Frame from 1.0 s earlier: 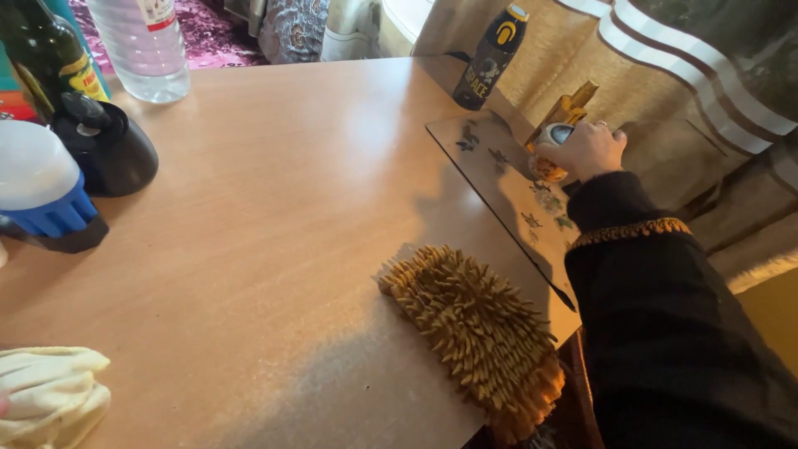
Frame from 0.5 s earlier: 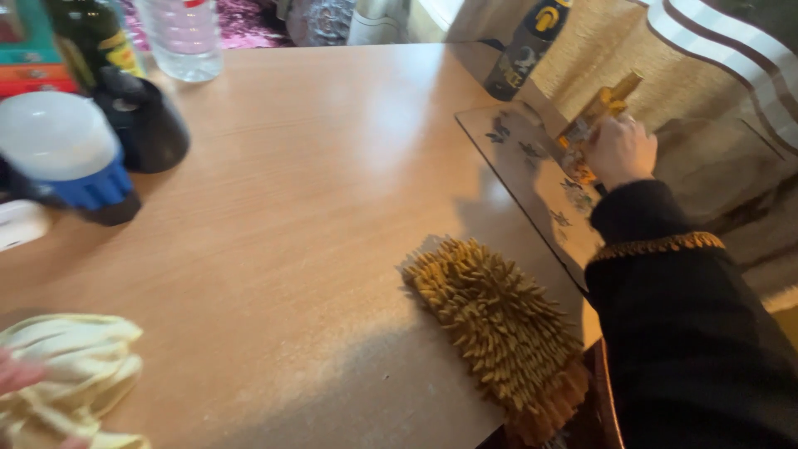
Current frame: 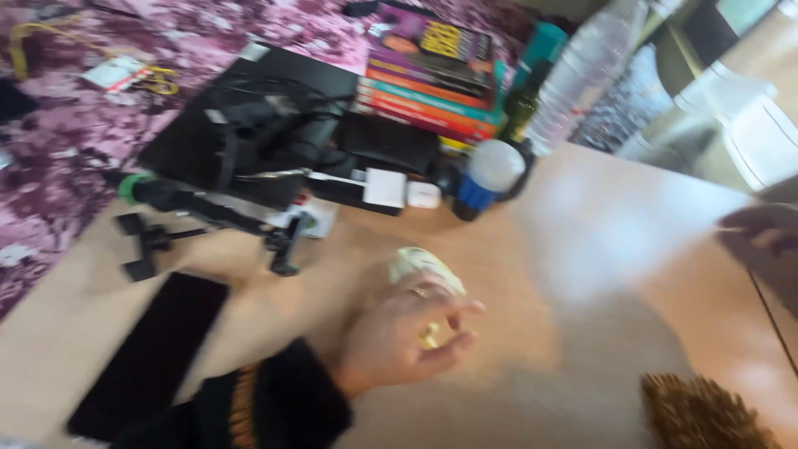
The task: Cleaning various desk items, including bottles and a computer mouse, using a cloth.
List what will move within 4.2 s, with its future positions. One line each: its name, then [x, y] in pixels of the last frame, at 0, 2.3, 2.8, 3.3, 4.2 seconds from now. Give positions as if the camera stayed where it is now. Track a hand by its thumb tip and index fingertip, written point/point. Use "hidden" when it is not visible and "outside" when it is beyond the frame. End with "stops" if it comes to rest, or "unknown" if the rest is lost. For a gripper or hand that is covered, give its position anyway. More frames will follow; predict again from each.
blue bottle with translucent white cap: [486, 178] [486, 178] [486, 178] [486, 178] [466, 223]

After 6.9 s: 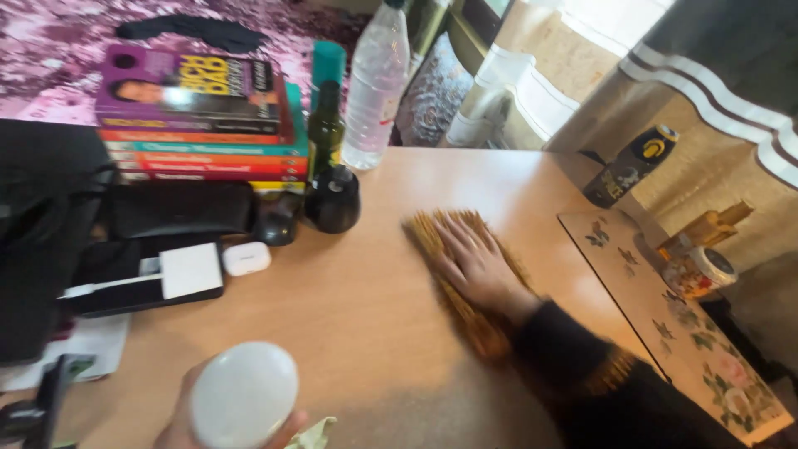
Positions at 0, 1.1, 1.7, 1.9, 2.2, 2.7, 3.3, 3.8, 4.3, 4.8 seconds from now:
blue bottle with translucent white cap: [244, 399] outside [122, 429] [137, 437] [128, 434] [115, 435] [107, 440] [82, 441] [130, 424] outside
orange shaggy duster mitt: [459, 277] [553, 415] outside outside [544, 388] outside [382, 406] outside stops
pale yellow cloth: [312, 435] [312, 435] [312, 435] [312, 435] [312, 435] [312, 435] [312, 435] [312, 435] [338, 350] outside
left hand: [300, 414]/[239, 364] [241, 399]/[200, 417] [223, 395]/[208, 395] [238, 401]/[215, 406] [230, 392]/[205, 391] [224, 387]/[204, 397] [230, 387]/[169, 378] [209, 387]/[136, 341] [218, 400]/[169, 356] [258, 432]/[235, 398]
right hand: [439, 257]/[434, 224] [528, 362]/[511, 324] outside/[344, 382] [506, 369]/[504, 326] [497, 304]/[503, 271] outside/[455, 404] [377, 304]/[370, 274] [365, 339]/[369, 297] [344, 355]/[317, 311] [174, 433]/[174, 387]

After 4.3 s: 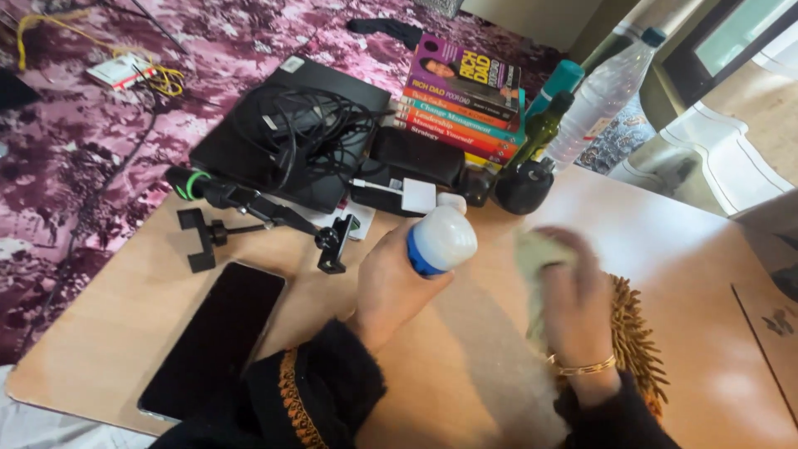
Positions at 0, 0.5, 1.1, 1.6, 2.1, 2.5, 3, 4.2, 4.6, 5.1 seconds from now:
blue bottle with translucent white cap: [439, 243] [444, 286] [418, 236] [466, 297] [426, 236] [399, 219] [422, 251] [450, 277] stops
pale yellow cloth: [541, 272] [470, 278] [436, 276] [497, 283] [457, 267] [416, 280] [444, 303] [481, 267] [439, 271] [485, 265]
left hand: [447, 270]/[429, 230] [467, 301]/[449, 278] [444, 277]/[421, 249] [482, 328]/[457, 288] [449, 220]/[451, 228] [384, 211]/[421, 210] [442, 251]/[439, 224] [476, 302]/[456, 258] [453, 288]/[440, 259] [475, 304]/[455, 260]
right hand: [544, 276]/[530, 241] [453, 262]/[460, 236] [435, 276]/[428, 256] [469, 245]/[468, 256] [474, 256]/[478, 214] [419, 282]/[429, 239] [459, 256]/[426, 258] [502, 244]/[477, 230] [410, 280]/[419, 261] [509, 245]/[486, 232]

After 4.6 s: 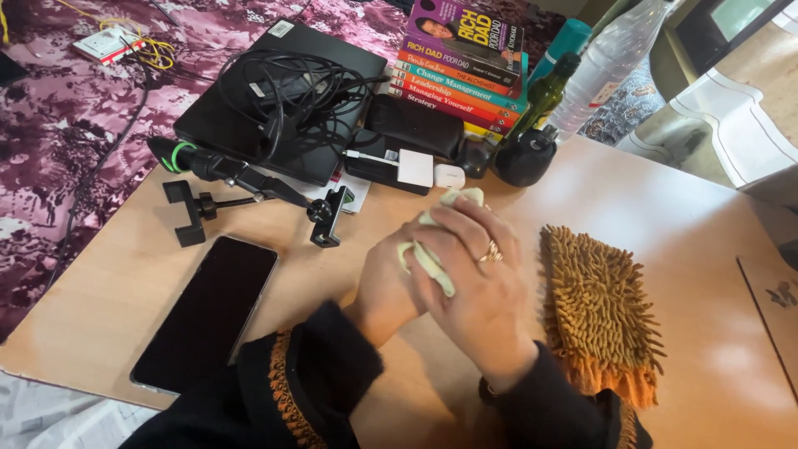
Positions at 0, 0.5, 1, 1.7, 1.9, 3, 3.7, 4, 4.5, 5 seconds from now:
blue bottle with translucent white cap: [448, 251] [448, 251] [443, 244] [437, 235] [439, 239] [423, 253] [441, 253] [416, 227] [428, 220] hidden
pale yellow cloth: [436, 243] [481, 237] [455, 265] [472, 227] [494, 225] [434, 234] [462, 241] [430, 247] [481, 222] [413, 232]
left hand: [452, 262]/[439, 233] [474, 278]/[454, 233] [475, 284]/[457, 241] [474, 244]/[449, 204] [477, 221]/[454, 203] [428, 177]/[456, 195] [453, 186]/[462, 195] [399, 180]/[402, 171] [463, 251]/[425, 182] [446, 264]/[446, 212]
right hand: [406, 252]/[416, 233] [510, 215]/[486, 202] [437, 250]/[443, 243] [500, 213]/[494, 180] [529, 216]/[528, 190] [464, 233]/[466, 181] [475, 223]/[470, 194] [447, 240]/[443, 214] [523, 204]/[499, 168] [427, 270]/[416, 242]

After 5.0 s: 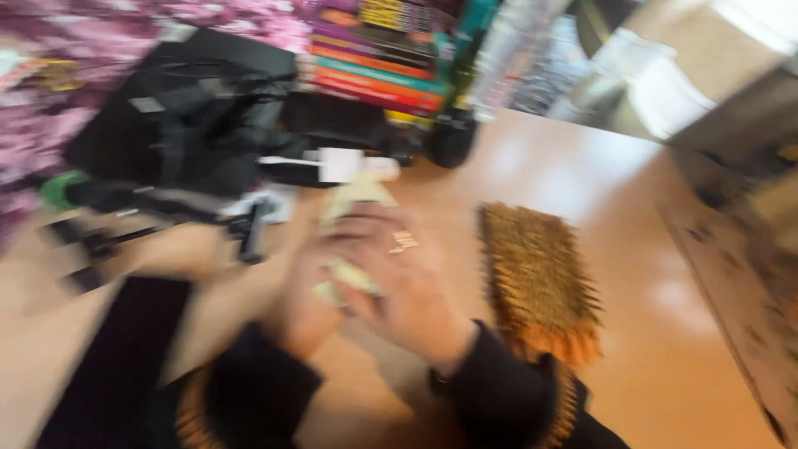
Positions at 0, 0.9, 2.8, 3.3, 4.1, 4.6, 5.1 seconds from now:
blue bottle with translucent white cap: hidden hidden outside outside [753, 268] stops
pale yellow cloth: [353, 231] [349, 225] [385, 269] stops
small black clip-like piece: [465, 113] [465, 113] [465, 113] [465, 113] [465, 113] [462, 119] [491, 116]
left hand: [366, 265]/[362, 211] [363, 232]/[356, 215] unknown
right hand: [332, 280]/[321, 251] [340, 280]/[328, 255] [783, 227]/outside [775, 230]/outside [679, 154]/[685, 136] [463, 121]/[468, 116] [491, 111]/[494, 105]

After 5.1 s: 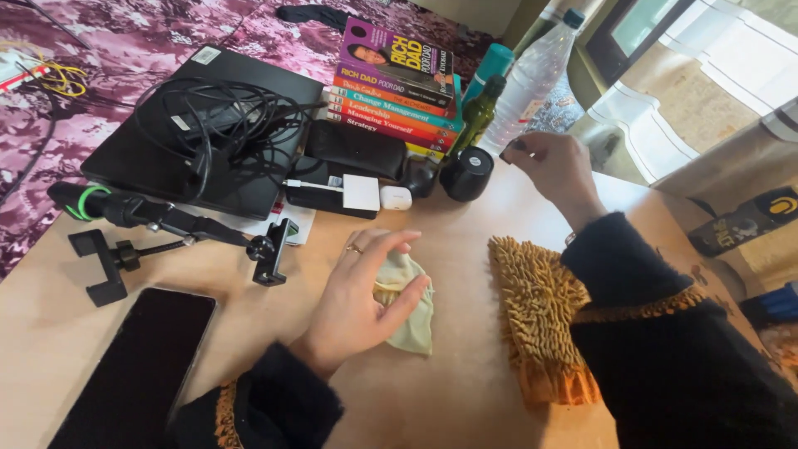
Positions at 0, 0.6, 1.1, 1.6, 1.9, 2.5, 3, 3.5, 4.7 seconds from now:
round black speaker: [466, 175] [466, 175] [466, 175] [466, 175] [466, 175] [466, 175] [466, 175] [466, 175] [386, 225]
small black clip-like piece: [510, 153] [484, 151] [491, 155] [489, 159] [503, 149] [479, 161] [490, 211] [471, 255] [471, 255]
left hand: [422, 279]/[416, 238] [421, 283]/[418, 243] [419, 281]/[417, 243] [418, 279]/[417, 242] [420, 280]/[417, 245] [421, 281]/[419, 244] [418, 274]/[413, 239] [416, 274]/[414, 240] [343, 203]/[387, 231]
right hand: [511, 150]/[514, 144] [483, 156]/[487, 147] [489, 161]/[492, 152] [489, 165]/[490, 160] [497, 155]/[502, 145] [480, 159]/[483, 152] [488, 207]/[489, 198] [474, 241]/[482, 220] [448, 216]/[441, 195]

